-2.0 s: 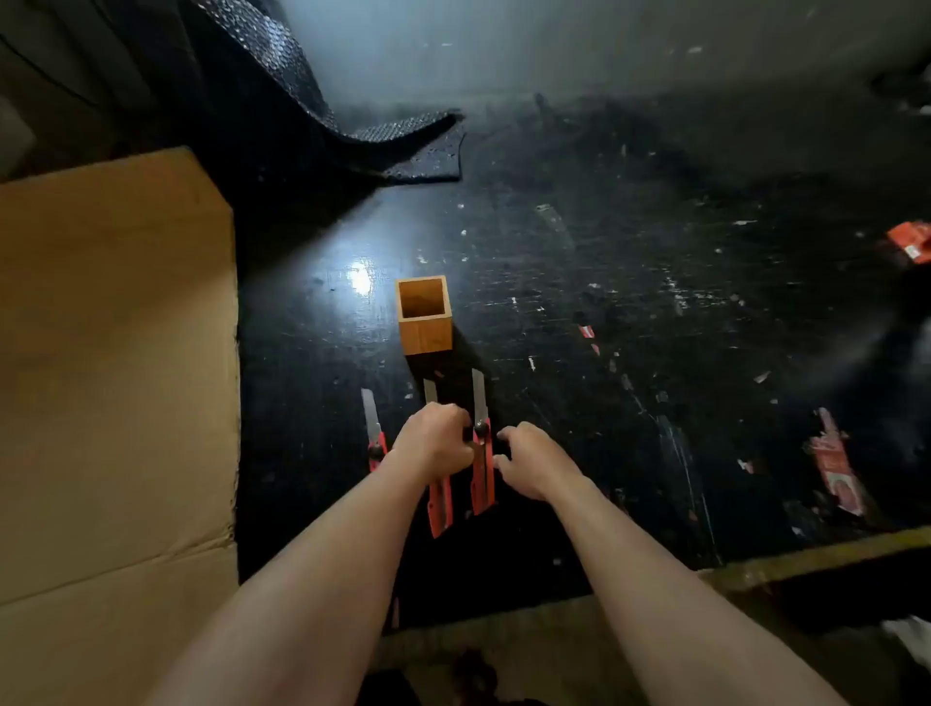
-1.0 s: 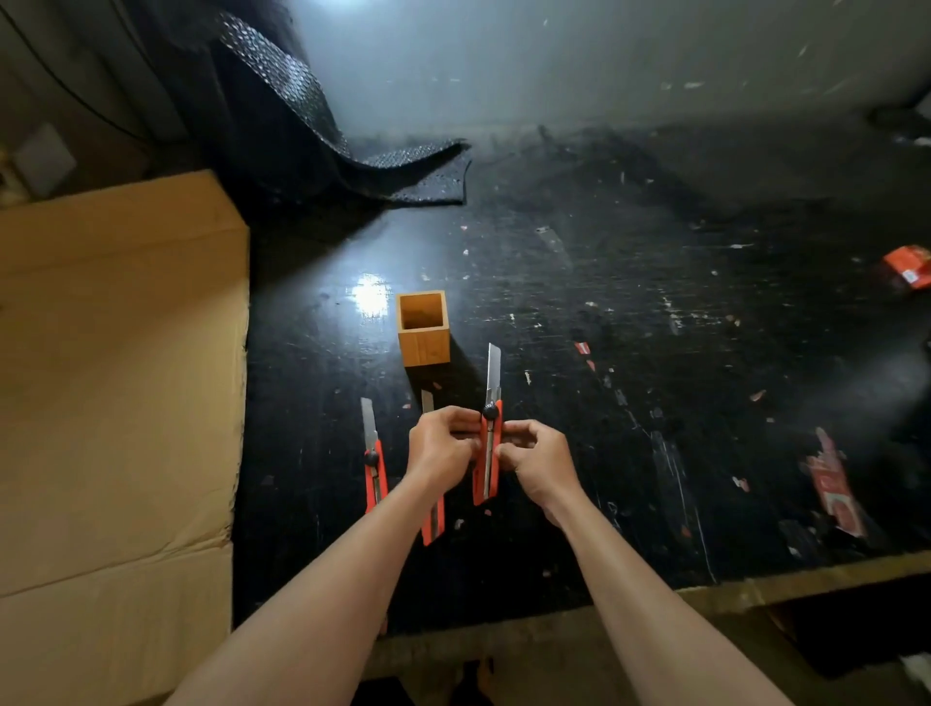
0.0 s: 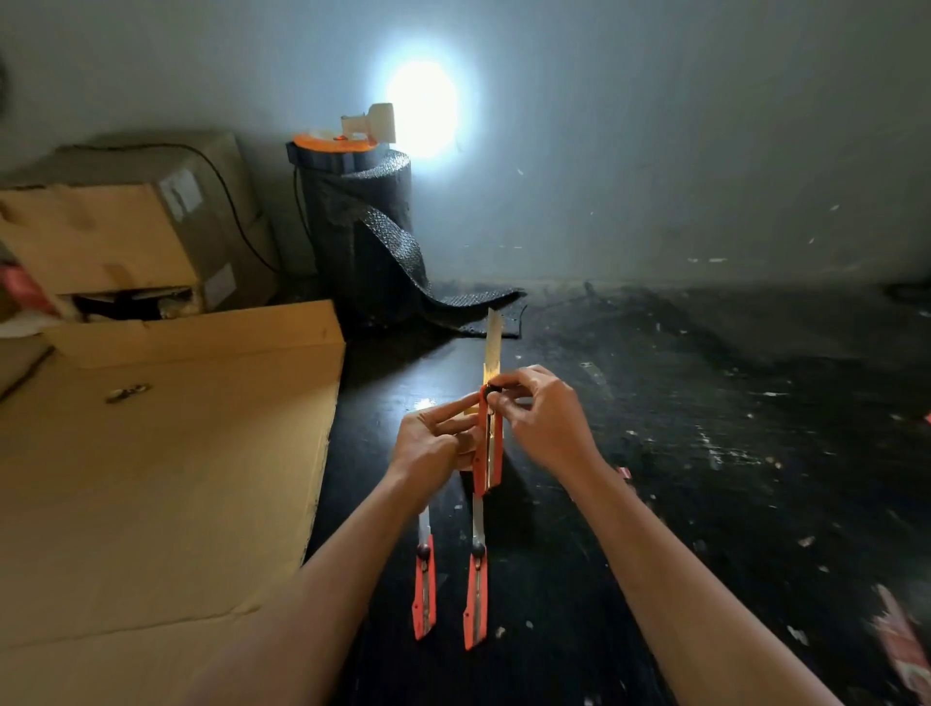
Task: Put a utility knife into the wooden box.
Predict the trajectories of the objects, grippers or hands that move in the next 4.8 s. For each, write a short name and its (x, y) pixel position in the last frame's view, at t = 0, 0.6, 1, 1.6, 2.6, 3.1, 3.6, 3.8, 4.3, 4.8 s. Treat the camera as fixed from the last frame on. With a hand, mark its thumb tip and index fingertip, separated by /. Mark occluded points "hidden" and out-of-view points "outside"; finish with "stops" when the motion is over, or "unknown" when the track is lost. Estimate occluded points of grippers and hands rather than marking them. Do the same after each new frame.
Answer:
orange utility knife: (489, 429) (479, 413) (477, 406) (484, 389) (484, 389) (484, 411) (490, 388) (490, 398) (488, 415) (490, 412)
left hand: (470, 447)/(485, 404) (468, 416)/(472, 383) (467, 414)/(470, 379) (472, 399)/(473, 362) (472, 400)/(472, 361) (473, 420)/(477, 396) (476, 430)/(457, 401) (487, 431)/(457, 401) (483, 431)/(459, 400) (468, 459)/(451, 434)
right hand: (493, 395)/(493, 381) (484, 439)/(478, 421) (487, 447)/(478, 428) (485, 439)/(489, 421) (482, 435)/(499, 423) (486, 389)/(486, 377) (496, 378)/(500, 375) (495, 386)/(498, 383) (499, 403)/(496, 398) (507, 429)/(510, 414)

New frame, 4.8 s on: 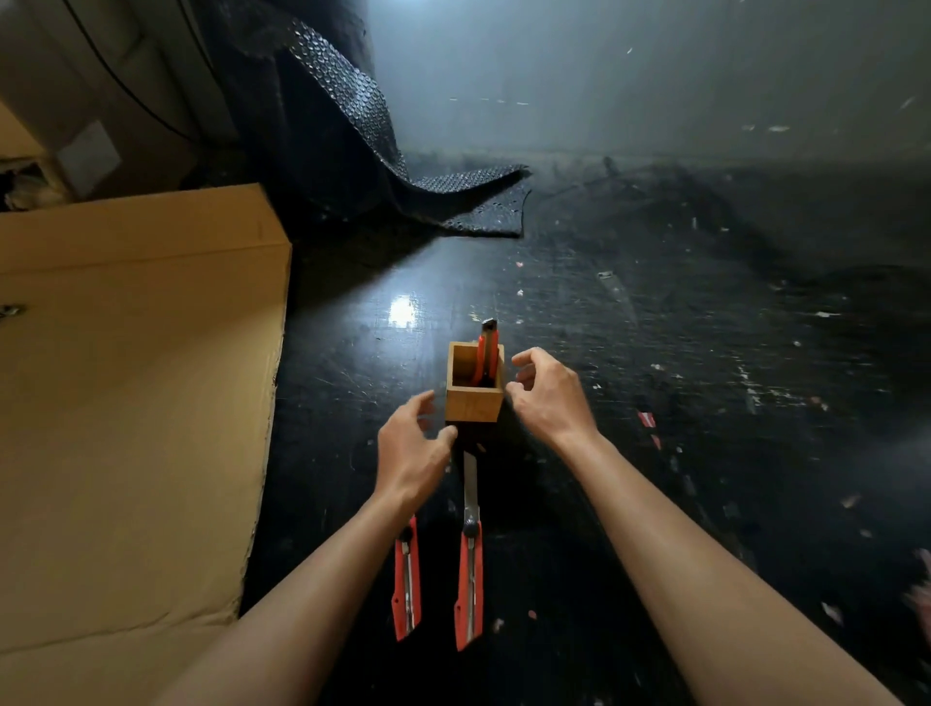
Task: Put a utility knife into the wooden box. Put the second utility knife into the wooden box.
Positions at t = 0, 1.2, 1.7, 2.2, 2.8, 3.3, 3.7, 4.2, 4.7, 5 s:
orange utility knife: (470, 563) (477, 518) (488, 430) (500, 386) (507, 401) (495, 392) (507, 387) (508, 391) (497, 386) (484, 400)
left hand: (459, 427)/(434, 389) (468, 550)/(472, 512) (455, 478)/(478, 417) (461, 447)/(493, 374) (500, 424)/(511, 372) (480, 402)/(485, 353) (492, 400)/(494, 344) (496, 404)/(499, 349) (482, 399)/(488, 348) (471, 410)/(476, 364)
right hand: (511, 384)/(515, 362) (491, 557)/(486, 520) (515, 401)/(511, 342) (510, 397)/(506, 350) (525, 455)/(517, 415) (513, 497)/(503, 455) (506, 500)/(515, 459) (508, 498)/(531, 472) (505, 480)/(504, 452) (495, 449)/(511, 396)

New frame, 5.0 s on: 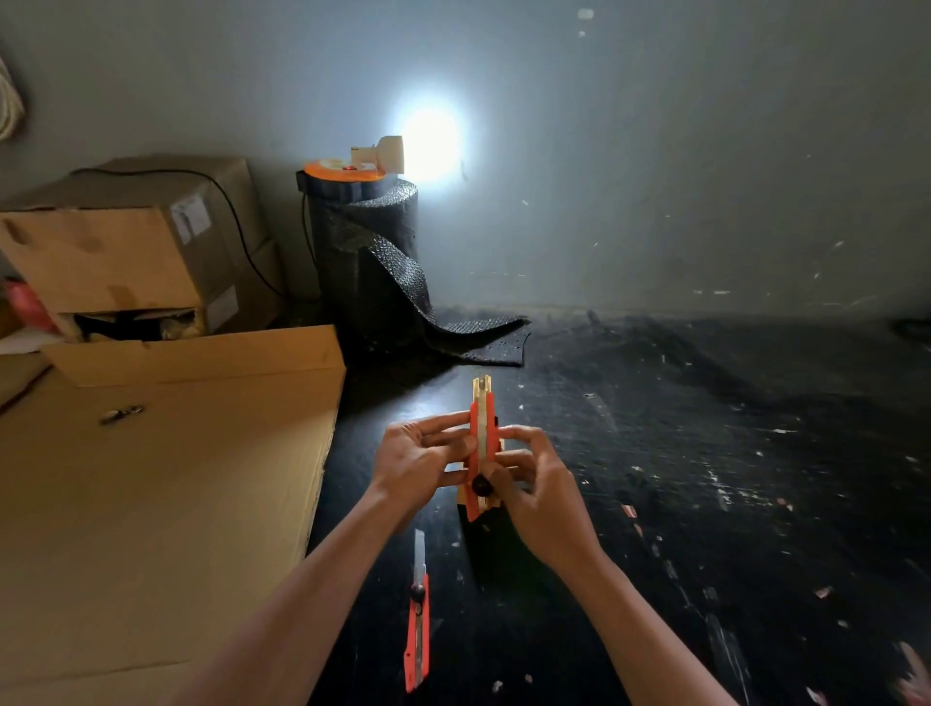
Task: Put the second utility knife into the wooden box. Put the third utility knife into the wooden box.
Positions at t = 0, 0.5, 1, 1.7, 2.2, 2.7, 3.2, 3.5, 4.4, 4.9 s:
orange utility knife: (417, 619) (417, 619) (417, 619) (417, 619) (417, 619) (424, 612) (450, 484) (471, 422) (483, 383) (494, 390)
left hand: (472, 443)/(476, 417) (466, 452)/(457, 433) (484, 467)/(452, 435) (475, 469)/(450, 443) (414, 580)/(401, 554) (415, 627)/(419, 601) (438, 500)/(445, 474) (452, 443)/(467, 410) (471, 403)/(474, 370) (477, 413)/(487, 375)
right hand: (486, 465)/(496, 434) (490, 413)/(495, 411) (483, 428)/(482, 425) (485, 435)/(485, 431) (439, 566)/(438, 554) (423, 633)/(422, 622) (454, 511)/(459, 490) (482, 401)/(478, 370) (484, 433)/(482, 405) (483, 438)/(496, 423)

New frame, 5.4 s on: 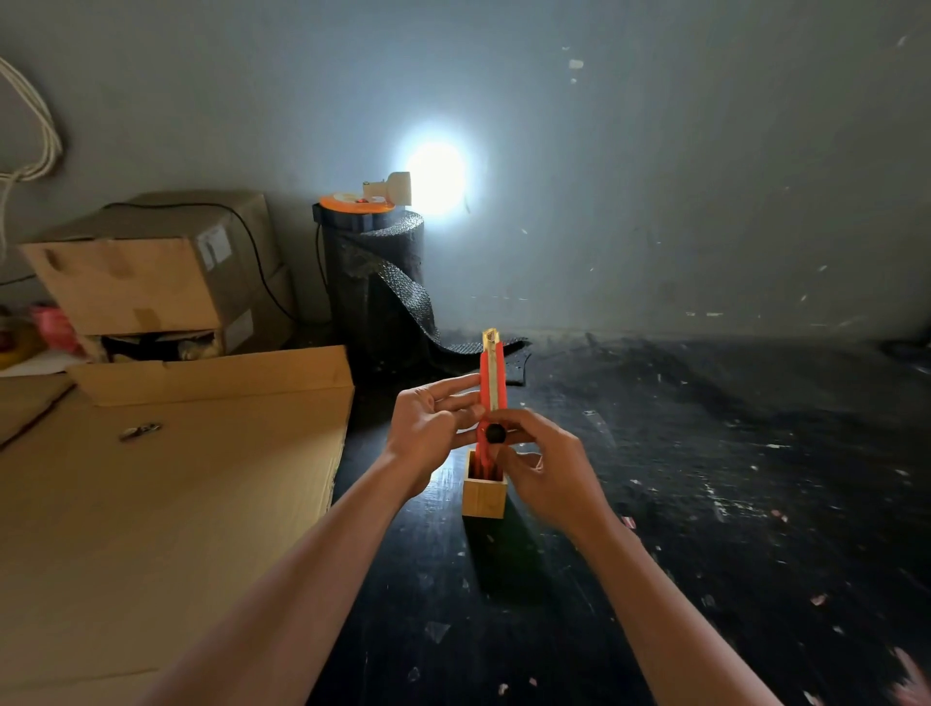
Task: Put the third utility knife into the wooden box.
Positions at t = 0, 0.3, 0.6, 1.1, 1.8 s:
orange utility knife: (493, 396) (494, 404) (491, 416) (496, 426) (488, 461)
left hand: (481, 414)/(486, 381) (481, 422)/(486, 389) (475, 436)/(482, 404) (463, 463)/(463, 441) (485, 478)/(480, 448)
right hand: (493, 447)/(488, 417) (490, 452)/(491, 437) (494, 425)/(504, 400) (500, 407)/(503, 400) (495, 452)/(491, 452)

